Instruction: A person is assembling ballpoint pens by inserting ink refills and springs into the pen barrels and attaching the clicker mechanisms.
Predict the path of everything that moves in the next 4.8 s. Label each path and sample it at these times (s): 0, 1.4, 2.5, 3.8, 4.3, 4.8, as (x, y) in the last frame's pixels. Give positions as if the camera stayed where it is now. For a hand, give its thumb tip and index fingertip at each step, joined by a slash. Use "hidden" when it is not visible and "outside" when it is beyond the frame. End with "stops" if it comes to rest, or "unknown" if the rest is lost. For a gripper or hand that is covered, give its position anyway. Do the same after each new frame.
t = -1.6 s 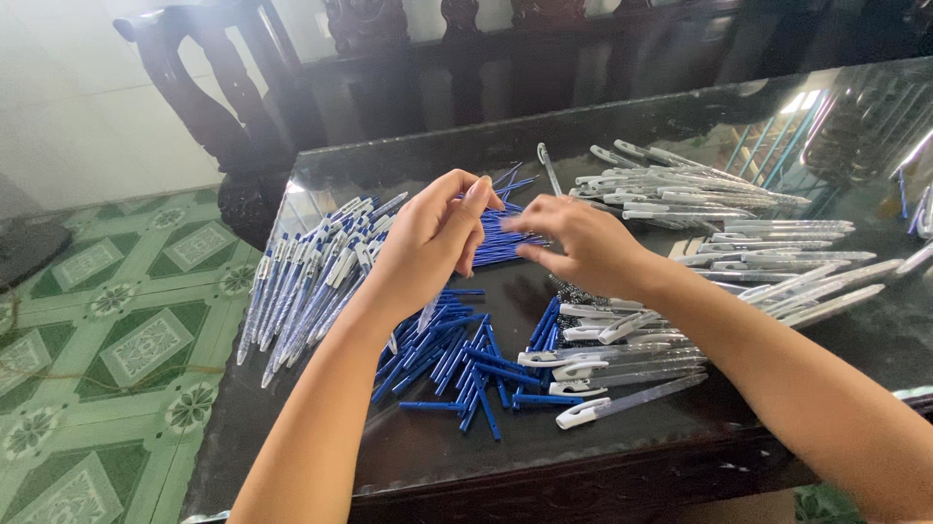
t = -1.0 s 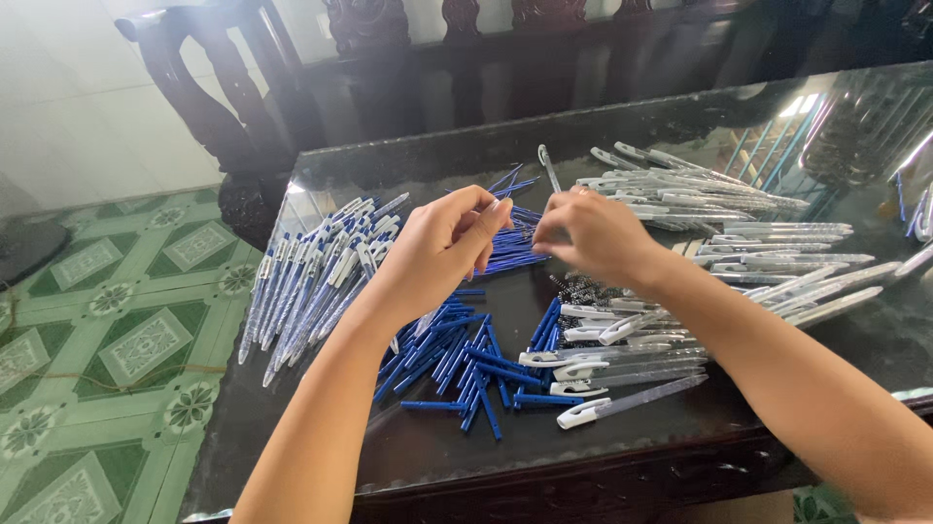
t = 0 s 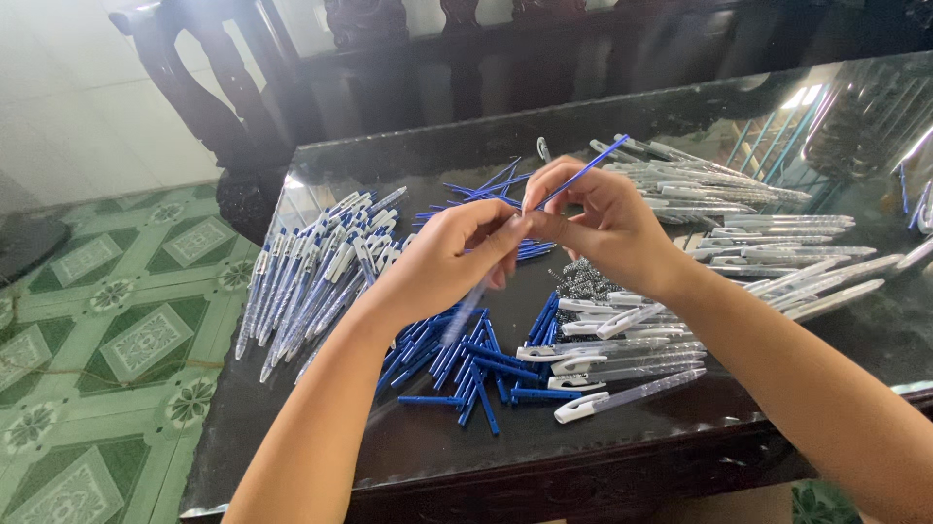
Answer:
clear pen barrel with white clip: (472, 297) (397, 318) hidden (471, 230) (492, 240) (501, 246)
thin blue ink refill: (574, 176) (494, 137) (535, 180) hidden hidden hidden
dark blue clicker tube: hidden (464, 333) (599, 138) (524, 200) hidden hidden
left hand: (522, 226)/(532, 243) (461, 176)/(485, 181) (486, 209)/(501, 224) (512, 228)/(506, 183) (520, 253)/(525, 171) (525, 265)/(534, 185)
right hand: (523, 218)/(526, 205) (483, 323)/(494, 313) (593, 146)/(583, 147) (545, 196)/(528, 171) (527, 227)/(522, 231) (533, 237)/(542, 243)

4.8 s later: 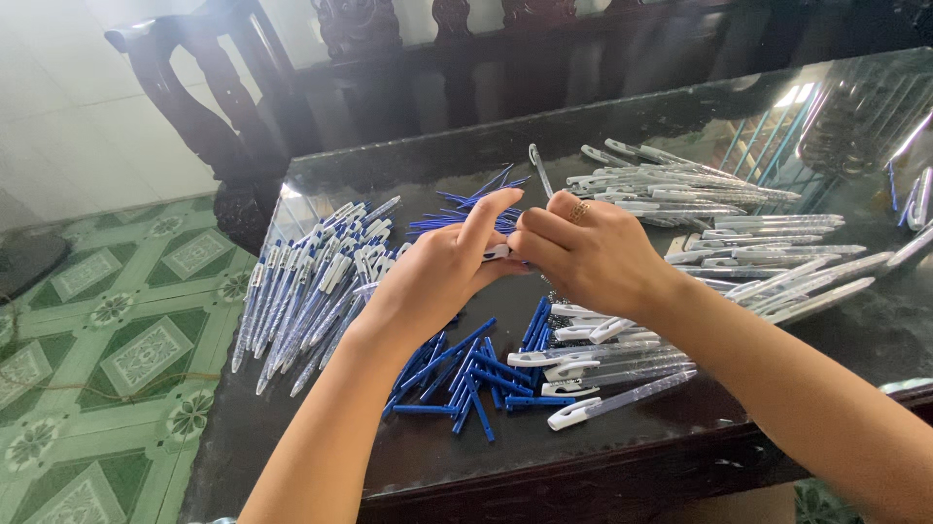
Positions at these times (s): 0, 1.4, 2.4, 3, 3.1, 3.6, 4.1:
clear pen barrel with white clip: (490, 255) (398, 326) stops
clear pen barrel with white clip: hidden (593, 176) (485, 234) (486, 221) (479, 215) (480, 223) (480, 226)
left hand: (514, 272)/(520, 194) (480, 231)/(465, 181) (497, 239)/(506, 236) (496, 232)/(500, 245) (484, 225)/(498, 234) (482, 234)/(490, 247) (480, 238)/(490, 253)
right hand: (522, 245)/(530, 250) (567, 184)/(579, 178) (535, 203)/(523, 190) (513, 218)/(502, 193) (518, 237)/(505, 209) (529, 261)/(536, 256) (527, 263)/(533, 255)

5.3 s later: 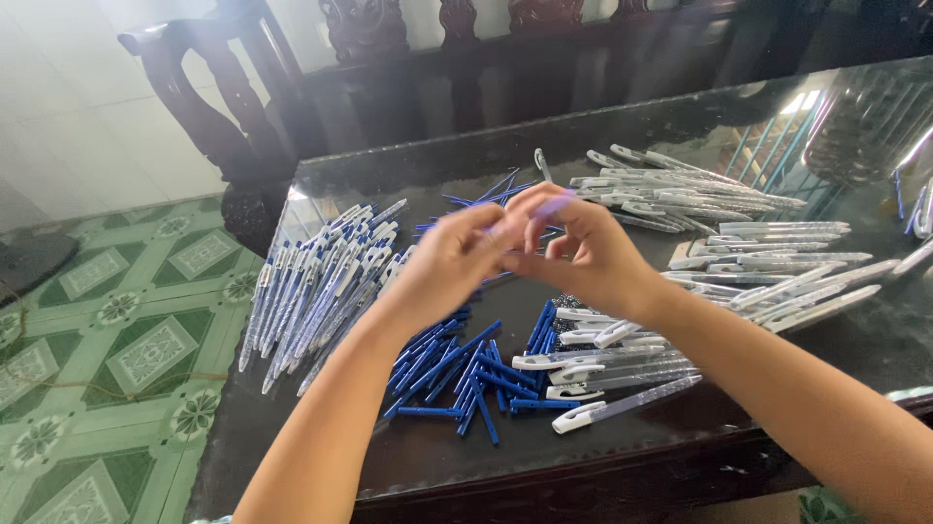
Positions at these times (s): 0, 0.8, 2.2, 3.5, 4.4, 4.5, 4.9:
clear pen barrel with white clip: (481, 237) hidden (478, 254) (499, 259) (497, 232) (441, 224) hidden
thin blue ink refill: (539, 213) (495, 203) hidden hidden hidden hidden hidden
dark blue clicker tube: hidden (515, 193) (508, 239) hidden hidden hidden hidden
left hand: (517, 228)/(525, 242) (484, 213)/(491, 226) (513, 270)/(511, 203) (513, 282)/(534, 191) (505, 256)/(504, 244) (444, 247)/(438, 244) (373, 274)/(346, 268)
right hand: (499, 264)/(518, 253) (554, 236)/(519, 218) (513, 238)/(507, 231) (529, 227)/(554, 279) (541, 187)/(569, 266) (533, 215)/(564, 263) (623, 244)/(622, 239)

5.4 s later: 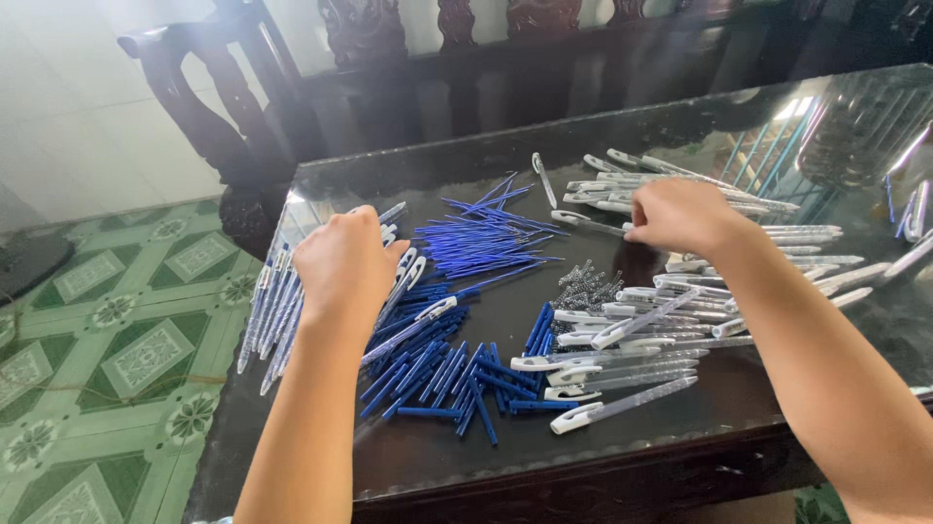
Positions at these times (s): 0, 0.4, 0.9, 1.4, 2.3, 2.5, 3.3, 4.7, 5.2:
clear pen barrel with white clip: (601, 227) (610, 224) (526, 217) (491, 227) (507, 243) (490, 223) (487, 224) hidden hidden
thin blue ink refill: hidden hidden hidden hidden hidden hidden hidden (513, 193) (494, 182)
left hand: (400, 250)/(368, 244) (418, 250)/(390, 241) (519, 245)/(516, 261) (485, 242)/(496, 227) (498, 252)/(511, 239) (485, 240)/(497, 228) (474, 239)/(485, 228) (486, 216)/(501, 232) (471, 205)/(487, 219)
right hand: (627, 236)/(644, 234) (637, 227)/(654, 226) (541, 227)/(541, 195) (578, 282)/(582, 275) (541, 241)/(541, 235) (530, 235)/(508, 201) (538, 245)/(537, 240) (517, 263)/(508, 195) (518, 321)/(530, 312)

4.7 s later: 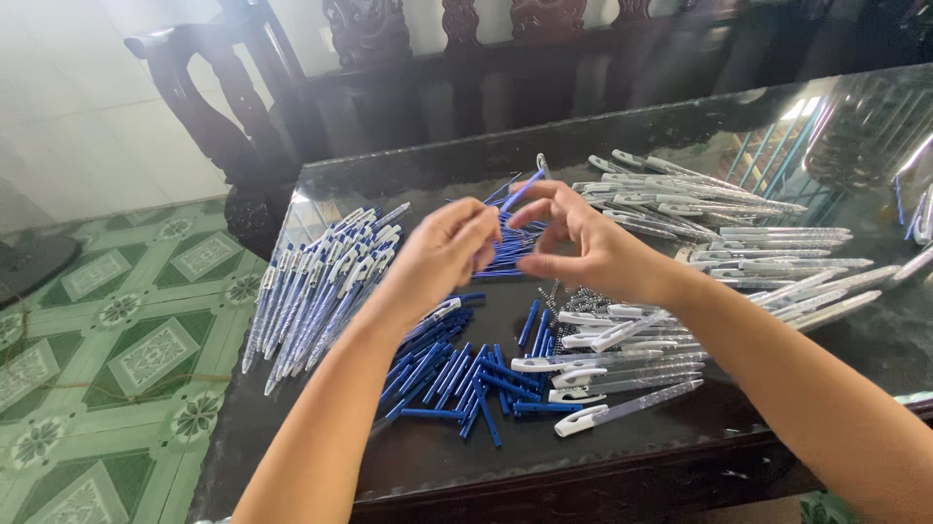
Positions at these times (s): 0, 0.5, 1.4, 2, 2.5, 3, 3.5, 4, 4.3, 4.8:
clear pen barrel with white clip: hidden hidden hidden hidden (466, 253) (491, 258) (493, 277) (497, 280) (396, 214) hidden
thin blue ink refill: (518, 194) (498, 182) (535, 210) (538, 209) (526, 218) hidden hidden hidden hidden hidden
dark blue clicker tube: hidden (516, 325) (600, 166) (600, 163) (561, 196) (534, 226) hidden hidden hidden hidden
left hand: (490, 217)/(505, 233) (475, 205)/(491, 220) (508, 234)/(512, 245) (503, 235)/(510, 243) (505, 235)/(512, 245) (521, 273)/(518, 208) (502, 221)/(515, 200) (502, 233)/(515, 200) (401, 235)/(388, 237) (400, 252)/(373, 235)
right hand: (521, 263)/(512, 196) (522, 322)/(534, 313) (601, 163)/(591, 166) (596, 167)/(597, 164) (593, 163)/(553, 184) (544, 225)/(535, 207) (524, 264)/(526, 261) (521, 258)/(546, 295) (584, 231)/(588, 223) (622, 236)/(633, 232)

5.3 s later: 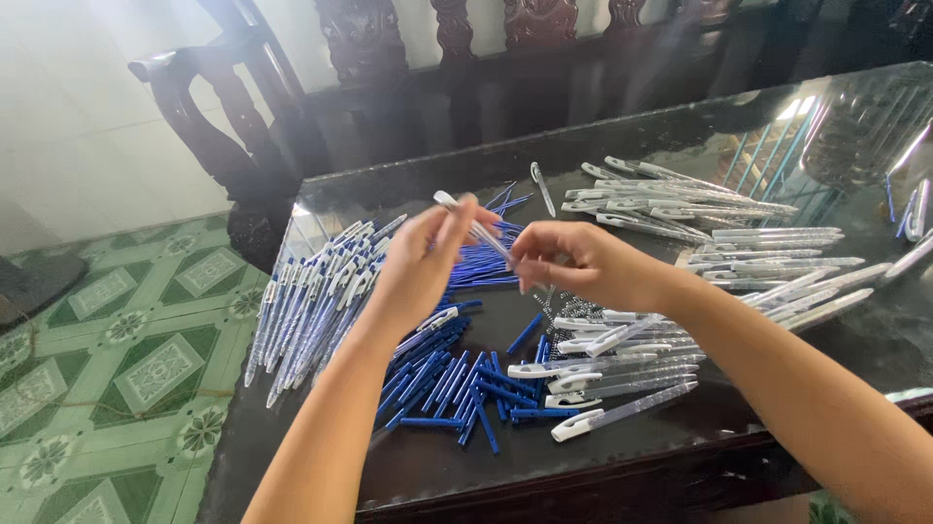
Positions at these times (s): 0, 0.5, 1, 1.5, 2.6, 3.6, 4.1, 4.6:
clear pen barrel with white clip: (481, 233) (461, 280) (468, 292) (465, 295) (491, 262) (479, 265) stops
thin blue ink refill: hidden hidden hidden hidden hidden hidden (556, 200) (544, 231)
left hand: (471, 201)/(495, 225) (485, 224)/(479, 257) (494, 241)/(486, 274) (503, 248)/(491, 286) (511, 267)/(500, 289) (502, 263)/(491, 287) (510, 267)/(508, 275) (517, 258)/(521, 268)
right hand: (516, 271)/(515, 281) (532, 287)/(532, 281) (550, 309)/(550, 301) (548, 276)/(550, 285) (523, 249)/(509, 235) (545, 239)/(544, 234) (528, 223)/(527, 216) (511, 262)/(502, 252)

